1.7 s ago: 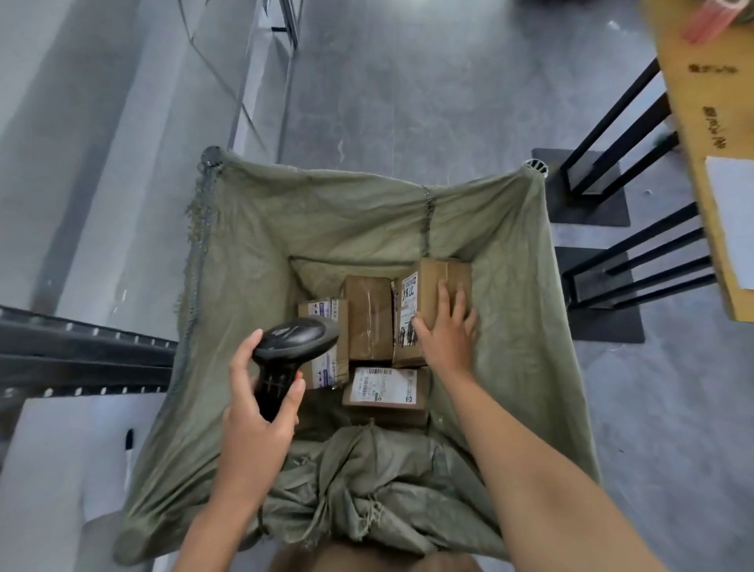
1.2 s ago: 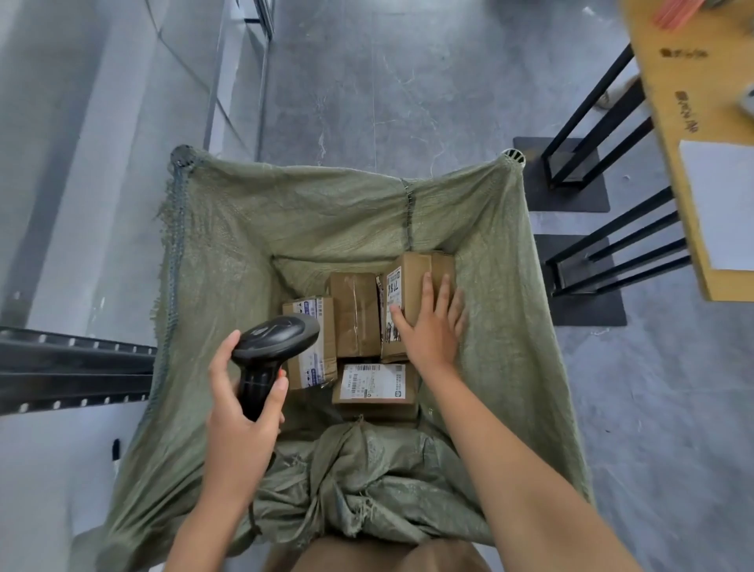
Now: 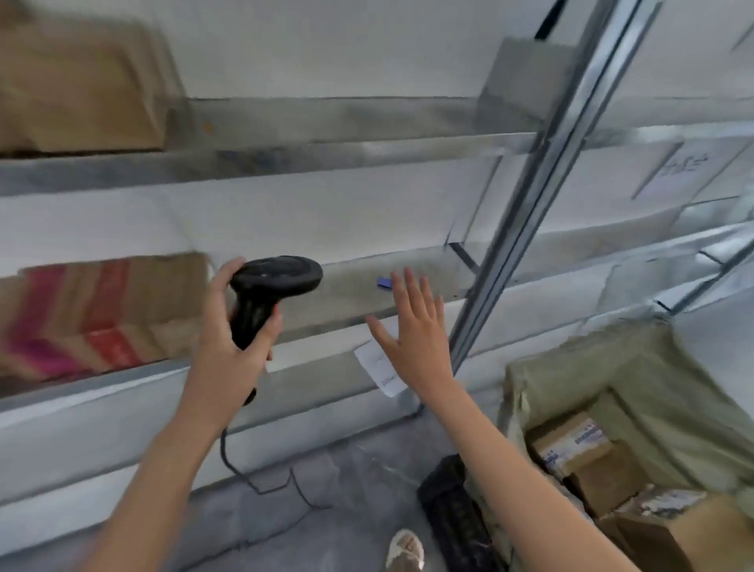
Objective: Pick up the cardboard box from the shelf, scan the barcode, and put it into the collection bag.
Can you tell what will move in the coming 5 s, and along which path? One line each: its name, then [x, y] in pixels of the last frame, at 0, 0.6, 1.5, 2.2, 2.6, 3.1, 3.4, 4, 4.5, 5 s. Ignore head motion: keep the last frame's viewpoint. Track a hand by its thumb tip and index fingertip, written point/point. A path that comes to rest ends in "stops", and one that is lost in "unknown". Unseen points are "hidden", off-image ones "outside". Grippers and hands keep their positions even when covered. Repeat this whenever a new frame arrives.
black barcode scanner: [265, 291] outside outside outside outside outside outside outside outside outside
left hand: [280, 312]/[254, 259] outside outside outside outside outside outside outside outside outside
right hand: [369, 315]/[396, 274] outside outside outside outside outside outside outside outside outside

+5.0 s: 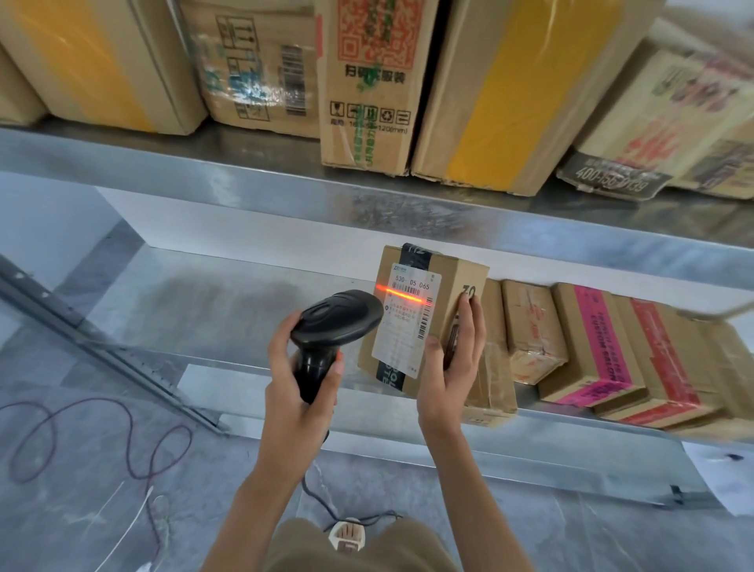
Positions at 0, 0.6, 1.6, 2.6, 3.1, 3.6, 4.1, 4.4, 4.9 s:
black barcode scanner: [328, 331] [333, 336] outside outside outside outside outside outside outside
COOLMAN NOTE cardboard box: [422, 320] [429, 327] outside outside outside outside outside outside outside
left hand: [340, 360]/[309, 316] [347, 369]/[314, 319] outside outside outside outside outside outside outside
right hand: [437, 338]/[463, 297] [444, 344]/[469, 302] outside outside outside outside outside outside outside

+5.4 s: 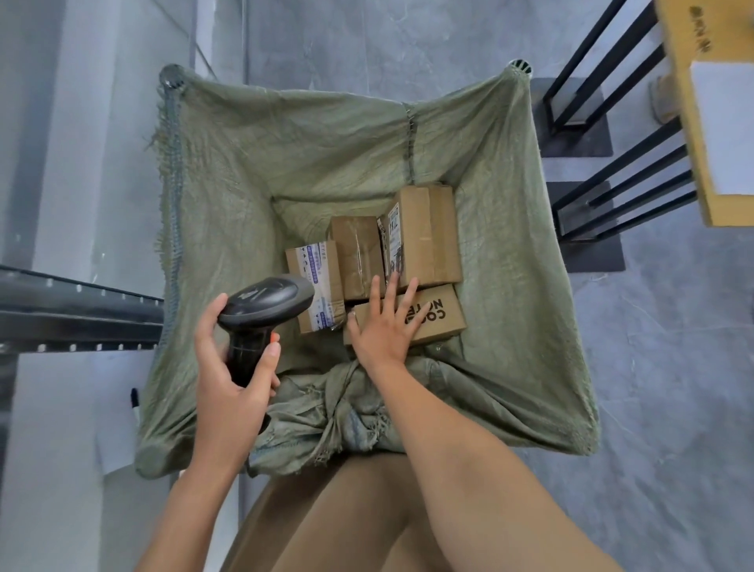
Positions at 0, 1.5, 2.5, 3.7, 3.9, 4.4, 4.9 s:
COOLMAN NOTE cardboard box: [412, 317] outside hidden hidden hidden hidden hidden
right hand: [350, 314]/[380, 276] outside unknown

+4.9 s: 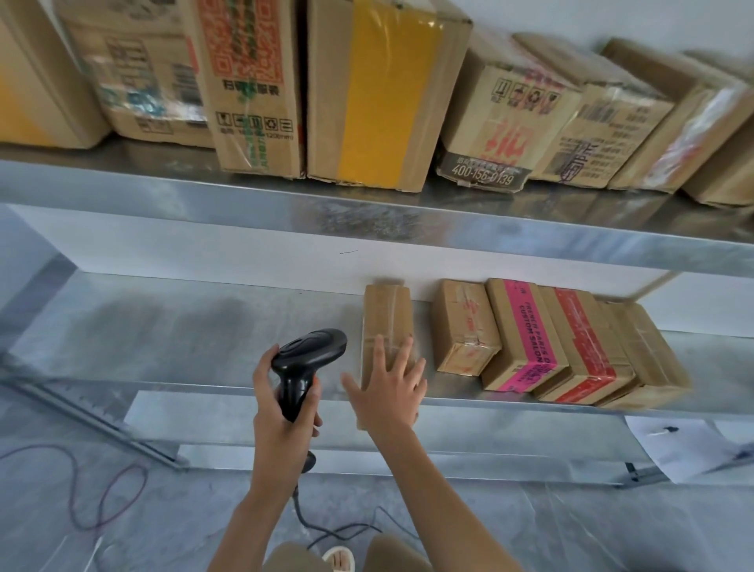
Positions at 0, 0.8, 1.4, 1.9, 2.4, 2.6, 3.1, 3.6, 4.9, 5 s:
black barcode scanner: [303, 362] [309, 374] [308, 355] [326, 370] [317, 366] [318, 366] [312, 357] [300, 343] [331, 387] [332, 389]
long narrow cardboard box: [388, 348] [399, 346] [407, 341] [401, 347] [397, 348] [396, 348] [387, 349] [367, 348] [435, 311] [438, 313]
left hand: [318, 383]/[284, 344] [322, 397]/[291, 357] [281, 384]/[288, 321] [302, 399]/[311, 341] [297, 389]/[305, 339] [297, 387]/[306, 338] [322, 384]/[291, 334] [315, 362]/[269, 329] [335, 421]/[310, 366] [336, 423]/[311, 368]
right hand: [350, 370]/[382, 335] [394, 381]/[427, 342] [420, 375]/[439, 329] [419, 382]/[434, 337] [413, 385]/[428, 338] [411, 383]/[425, 338] [399, 377]/[424, 342] [355, 394]/[391, 337] [385, 383]/[453, 333] [387, 383]/[456, 336]

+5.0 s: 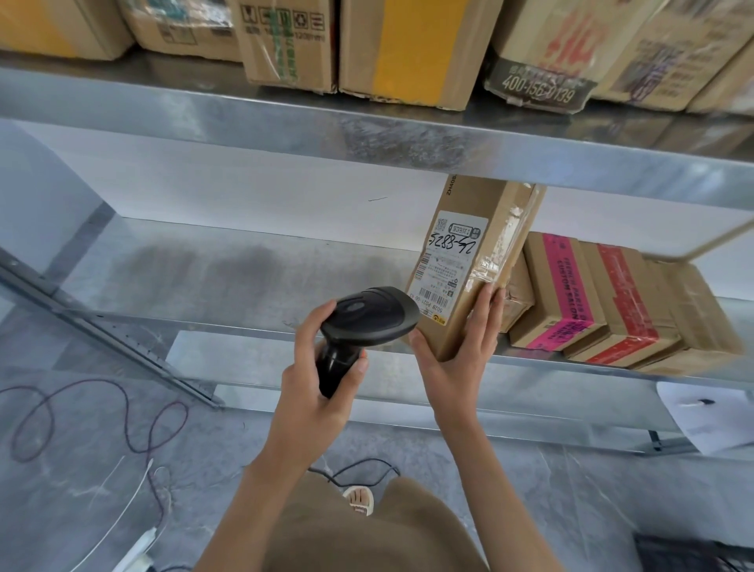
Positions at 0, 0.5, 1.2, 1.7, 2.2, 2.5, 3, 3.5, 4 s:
black barcode scanner: [359, 328] [370, 339] [730, 406] outside outside outside outside outside outside
long narrow cardboard box: [470, 261] [491, 273] outside outside outside outside outside outside outside
left hand: [362, 361]/[339, 305] [374, 374]/[351, 321] [714, 443]/[741, 384] outside outside outside outside outside outside
right hand: [414, 329]/[489, 283] [433, 343]/[508, 297] outside outside outside outside outside outside outside

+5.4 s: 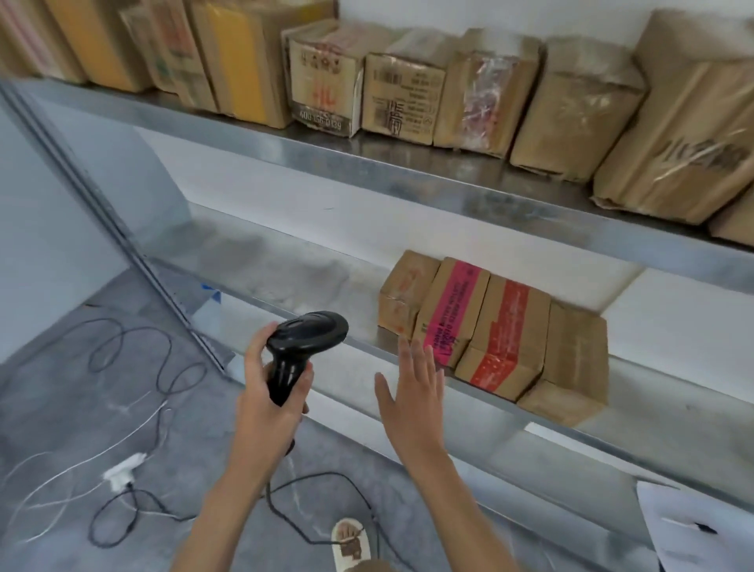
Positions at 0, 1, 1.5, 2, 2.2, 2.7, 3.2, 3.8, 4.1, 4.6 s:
black barcode scanner: [299, 343] [297, 253] [274, 246] [271, 242] [270, 241] [272, 246] [247, 237] [240, 231] stops
small taped cardboard box: [406, 294] [393, 282] [336, 279] [335, 276] [332, 275] [348, 282] [319, 245] [318, 257] stops
left hand: [308, 369]/[283, 325] [299, 271]/[288, 235] [280, 263]/[266, 231] [276, 259]/[261, 227] [276, 258]/[261, 226] [276, 264]/[263, 230] [252, 261]/[235, 220] [225, 233]/[252, 214] stops
right hand: [383, 368]/[408, 329] [374, 289]/[392, 264] [341, 287]/[364, 269] [321, 278]/[353, 261] [334, 275]/[358, 257] [348, 277]/[372, 258] [328, 256]/[357, 227] [330, 264]/[358, 235] [326, 264]/[353, 233] [329, 269]/[353, 237]

